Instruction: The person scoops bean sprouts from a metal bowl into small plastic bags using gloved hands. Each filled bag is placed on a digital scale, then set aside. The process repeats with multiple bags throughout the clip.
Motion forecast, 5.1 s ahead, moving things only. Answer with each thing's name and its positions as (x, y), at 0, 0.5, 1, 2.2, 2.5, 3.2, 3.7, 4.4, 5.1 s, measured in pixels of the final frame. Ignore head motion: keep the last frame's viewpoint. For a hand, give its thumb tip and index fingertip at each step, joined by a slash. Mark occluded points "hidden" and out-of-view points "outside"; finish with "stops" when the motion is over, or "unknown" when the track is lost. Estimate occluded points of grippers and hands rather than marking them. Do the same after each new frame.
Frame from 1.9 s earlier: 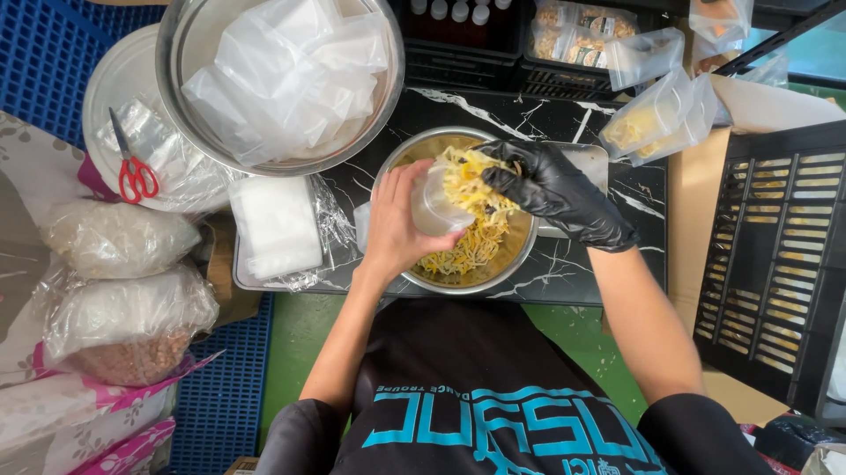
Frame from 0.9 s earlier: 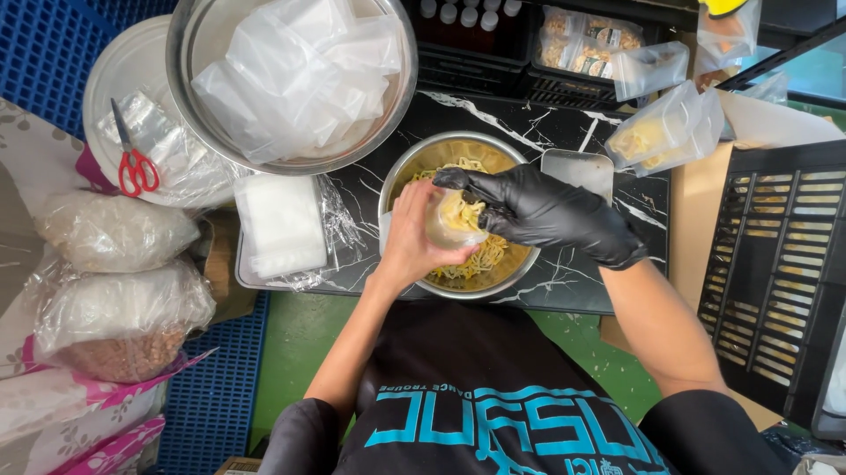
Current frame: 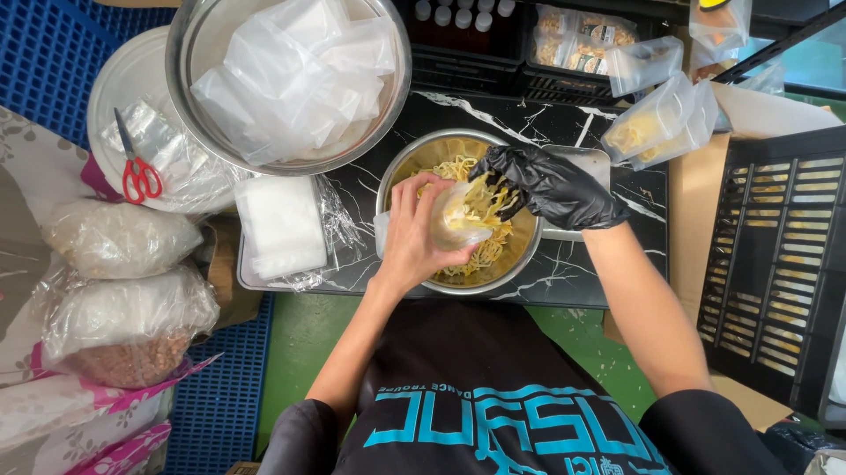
small clear plastic bag: (452, 222) (431, 217) (411, 221) (470, 170) (601, 138) (595, 147) stops
pinch of bean sprouts: hidden hidden hidden hidden hidden hidden hidden (497, 166) (663, 117)
left hand: (481, 247)/(454, 183) (466, 250)/(435, 178) (435, 255)/(396, 182) (488, 186)/(465, 114) (625, 162)/(613, 82) (607, 177)/(597, 81) (469, 89)/(432, 42) (454, 103)/(430, 67) (593, 175)/(581, 96)
right hand: (474, 214)/(463, 177) (464, 237)/(457, 210) (470, 162)/(463, 158) (557, 170)/(560, 156) (648, 175)/(655, 166) (553, 216)/(544, 200) (448, 193)/(442, 184) (498, 162)/(495, 148) (703, 127)/(735, 94)

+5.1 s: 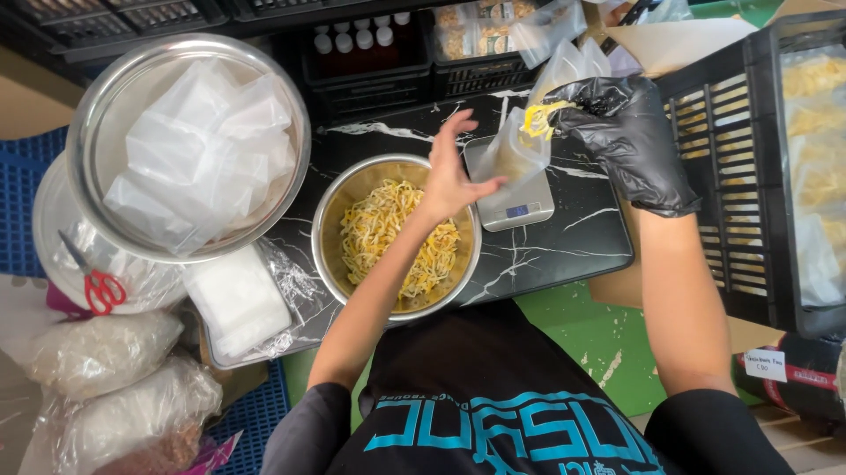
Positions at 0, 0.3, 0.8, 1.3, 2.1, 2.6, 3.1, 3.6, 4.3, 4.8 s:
small clear plastic bag: (513, 153) (525, 146) (522, 150) (522, 150) (529, 147) (514, 84) (521, 90) stops
left hand: (507, 181)/(469, 111) (544, 184)/(511, 97) (507, 190)/(468, 111) (483, 158)/(482, 167) (544, 184)/(515, 107) (529, 117)/(504, 53) (502, 136)/(481, 83) (296, 140)/(259, 74) (179, 164)/(75, 103) (300, 132)/(241, 72)
right hand: (577, 119)/(595, 80) (539, 128)/(549, 107) (543, 111)/(545, 103) (563, 161)/(564, 156) (532, 234)/(533, 226) (564, 256)/(557, 245) (511, 227)/(508, 216) (440, 239)/(436, 222) stops

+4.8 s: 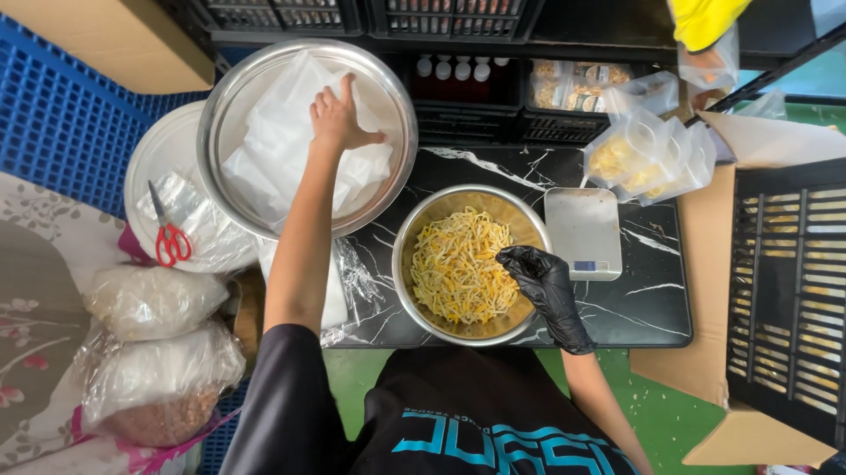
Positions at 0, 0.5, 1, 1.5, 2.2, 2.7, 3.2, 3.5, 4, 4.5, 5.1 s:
small clear plastic bag: hidden (346, 105) (423, 185) (410, 197) (415, 210) (418, 242) (405, 246) (390, 249) (411, 252) (439, 255) (437, 261)
handful of bean sprouts: hidden hidden hidden hidden hidden hidden hidden (460, 236) (484, 227) (463, 223) hidden
left hand: (388, 140)/(351, 77) (374, 131)/(322, 77) (442, 226)/(424, 138) (466, 246)/(472, 166) (463, 245)/(463, 199) (440, 276)/(415, 207) (423, 282)/(395, 206) (407, 278)/(379, 207) (430, 278)/(408, 210) (460, 292)/(435, 211) (454, 296)/(434, 222)
right hand: (505, 270)/(505, 251) (504, 267)/(503, 253) (532, 200)/(503, 202) (469, 215)/(476, 216) (454, 242)/(465, 221) (452, 225)/(455, 205) (453, 261)/(445, 240) (457, 251)/(452, 218) (473, 243)/(470, 213) (449, 231)/(451, 191) (447, 259)/(441, 228)

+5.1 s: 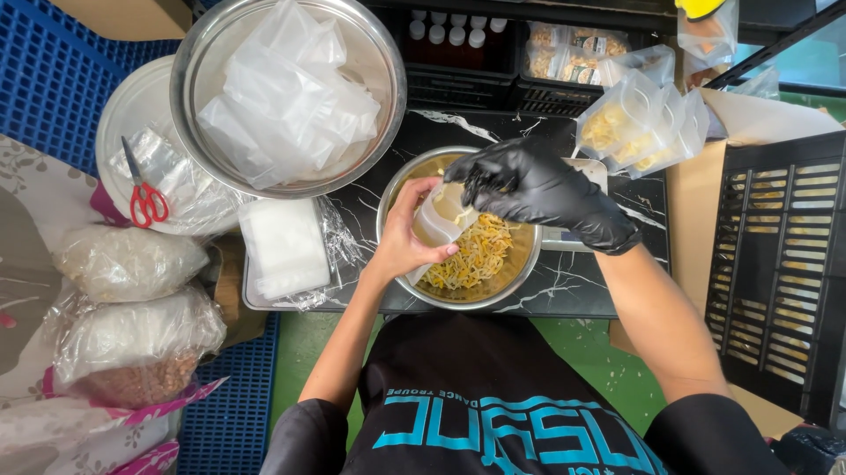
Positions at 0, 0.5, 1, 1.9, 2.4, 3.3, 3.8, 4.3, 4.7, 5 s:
small clear plastic bag: (442, 220) (455, 230) (448, 230) (411, 209) (403, 206) (448, 188) (456, 182) (462, 185) (472, 186) (478, 184)
handful of bean sprouts: hidden hidden hidden hidden (470, 209) (477, 178) (477, 172) hidden hidden hidden
left hand: (458, 255)/(440, 181) (468, 265)/(455, 199) (459, 264)/(450, 199) (424, 241)/(407, 170) (422, 241)/(399, 167) (466, 217)/(446, 155) (468, 217)/(447, 157) (476, 217)/(455, 159) (482, 217)/(462, 158) (487, 219)/(466, 158)
right hand: (456, 213)/(451, 182) (483, 178)/(479, 192) (472, 191)/(468, 184) (462, 198)/(466, 187) (465, 219)/(458, 210) (457, 152)/(475, 146) (487, 150)/(483, 150) (514, 145)/(507, 140) (520, 153)/(511, 152) (520, 171)/(514, 160)

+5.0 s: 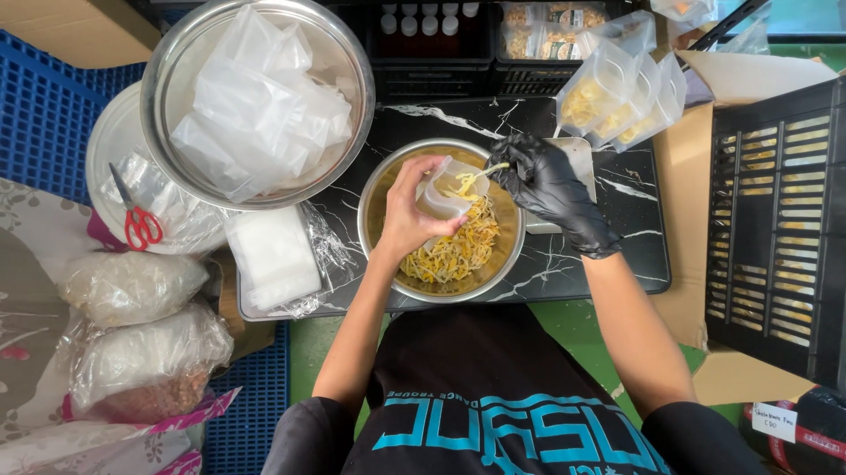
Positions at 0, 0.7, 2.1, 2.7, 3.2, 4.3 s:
small clear plastic bag: (449, 189) (514, 144) (599, 157) stops
left hand: (467, 220)/(440, 161) (530, 164)/(508, 99) (574, 192)/(566, 118) (465, 150)/(463, 164) (433, 152)/(434, 168) (422, 112)/(429, 113)
right hand: (496, 169)/(489, 158) (609, 155)/(616, 147) (611, 212)/(612, 207) (460, 260)/(443, 214) (489, 215)/(485, 198) (484, 207)/(491, 188)

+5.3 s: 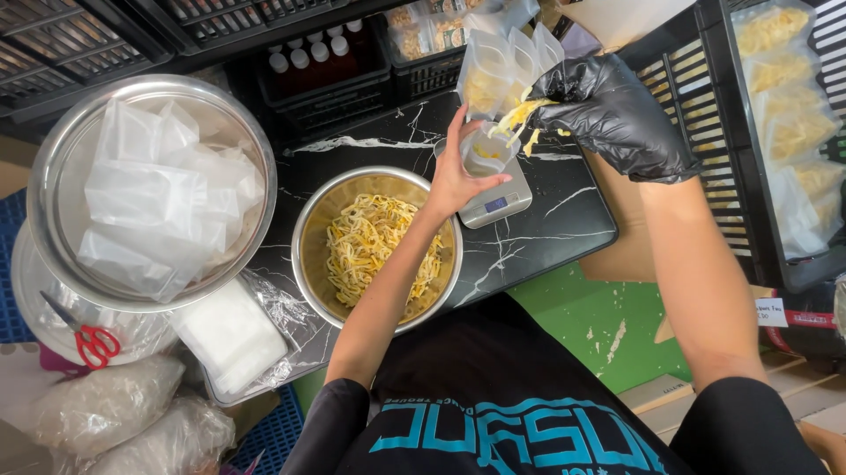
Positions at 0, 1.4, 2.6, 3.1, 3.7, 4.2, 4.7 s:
small clear plastic bag: (486, 152) (495, 152) (458, 159) stops
pinch of bean sprouts: hidden hidden hidden (379, 244) (405, 189) (495, 125) (491, 130)
left hand: (511, 179)/(462, 104) (515, 185)/(472, 106) (345, 152)/(341, 149) (258, 201)/(267, 214) (261, 207)/(271, 220) (310, 193)/(317, 206) (311, 198)/(316, 211)
right hand: (537, 115)/(541, 79) (559, 96)/(573, 108) (393, 259)/(380, 244) (376, 263)/(384, 262) (419, 190)/(408, 168) (488, 133)/(490, 117) (491, 128)/(487, 118)

